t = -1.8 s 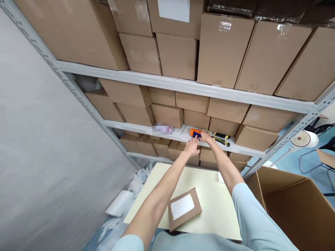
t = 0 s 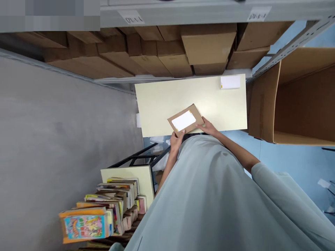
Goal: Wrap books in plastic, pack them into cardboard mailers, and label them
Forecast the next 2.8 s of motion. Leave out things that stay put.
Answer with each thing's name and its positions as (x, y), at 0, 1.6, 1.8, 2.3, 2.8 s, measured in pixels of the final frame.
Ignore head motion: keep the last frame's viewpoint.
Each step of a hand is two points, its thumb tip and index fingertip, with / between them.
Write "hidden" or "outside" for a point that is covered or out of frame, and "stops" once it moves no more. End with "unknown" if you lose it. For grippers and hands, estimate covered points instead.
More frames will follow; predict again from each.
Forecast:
small cardboard mailer with white label: (186, 121) (186, 108) (187, 111) (188, 118) (196, 113)
right hand: (195, 124)/(198, 117) (200, 98)/(201, 95) (201, 103)/(202, 101) (200, 120)/(204, 118) (208, 126)/(216, 114)

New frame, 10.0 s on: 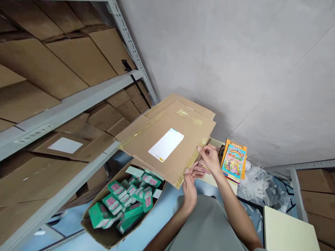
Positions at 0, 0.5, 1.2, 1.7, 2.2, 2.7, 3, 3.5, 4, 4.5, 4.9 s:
blue illustrated children's book: (233, 160) (233, 160) (232, 159) (242, 178) outside outside outside outside outside outside outside
flattened cardboard box with white label: (167, 139) (169, 139) (179, 140) (179, 140) hidden hidden hidden hidden hidden hidden hidden
left hand: (187, 168)/(199, 167) (193, 177)/(202, 172) (222, 167)/(223, 161) (236, 187)/(232, 180) outside outside outside outside outside outside outside
right hand: (197, 145)/(201, 154) (207, 155)/(205, 155) (239, 171)/(237, 168) (242, 190)/(237, 188) outside outside outside outside outside outside outside

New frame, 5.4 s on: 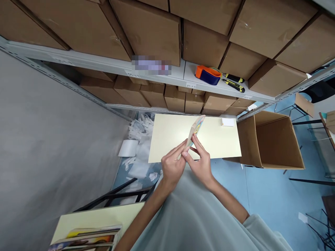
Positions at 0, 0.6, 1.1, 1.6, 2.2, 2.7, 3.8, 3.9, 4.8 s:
blue illustrated children's book: (194, 134) (192, 137) (190, 136) (184, 132) (190, 129) (189, 133) stops
left hand: (188, 149)/(190, 142) (181, 141)/(181, 143) (180, 141)/(180, 143) (175, 137)/(175, 138) (180, 139)/(177, 130) (180, 139)/(180, 141) (172, 140)/(169, 136) (172, 140)/(169, 136) (173, 139)/(170, 133)
right hand: (182, 153)/(189, 135) (200, 139)/(196, 138) (198, 136)/(193, 138) (201, 134)/(204, 126) (196, 132)/(193, 134) (197, 131)/(195, 134) (194, 136)/(192, 138) stops

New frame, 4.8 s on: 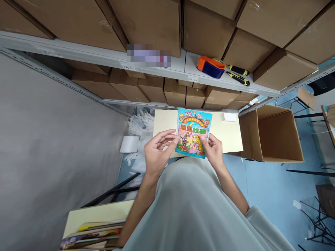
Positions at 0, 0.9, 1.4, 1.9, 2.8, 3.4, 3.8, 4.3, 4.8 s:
blue illustrated children's book: (193, 133) (195, 133) (194, 133) (196, 133) (192, 132) (198, 137) (194, 133) (192, 131) (187, 137)
right hand: (200, 136)/(197, 137) (202, 136)/(198, 137) (201, 136)/(198, 137) (203, 136)/(199, 136) (205, 136)/(206, 127) (202, 139)/(200, 139) (205, 134)/(205, 128) (199, 139)/(195, 139) (200, 143)/(195, 141)

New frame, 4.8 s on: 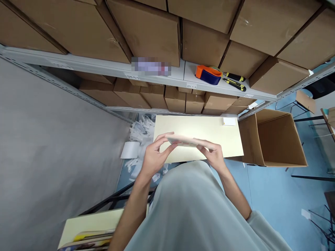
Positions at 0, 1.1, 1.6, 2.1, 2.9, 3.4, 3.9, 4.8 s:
blue illustrated children's book: (184, 141) (190, 136) (168, 131) (165, 123) (165, 123) (165, 123) (165, 123) hidden
left hand: (177, 143)/(176, 142) (184, 143)/(185, 140) (160, 137)/(159, 132) unknown
right hand: (197, 146)/(192, 145) (190, 142)/(189, 138) (172, 135)/(174, 132) (176, 135)/(176, 134) (166, 148)/(168, 148) (141, 159)/(142, 159) (136, 159)/(137, 159) unknown

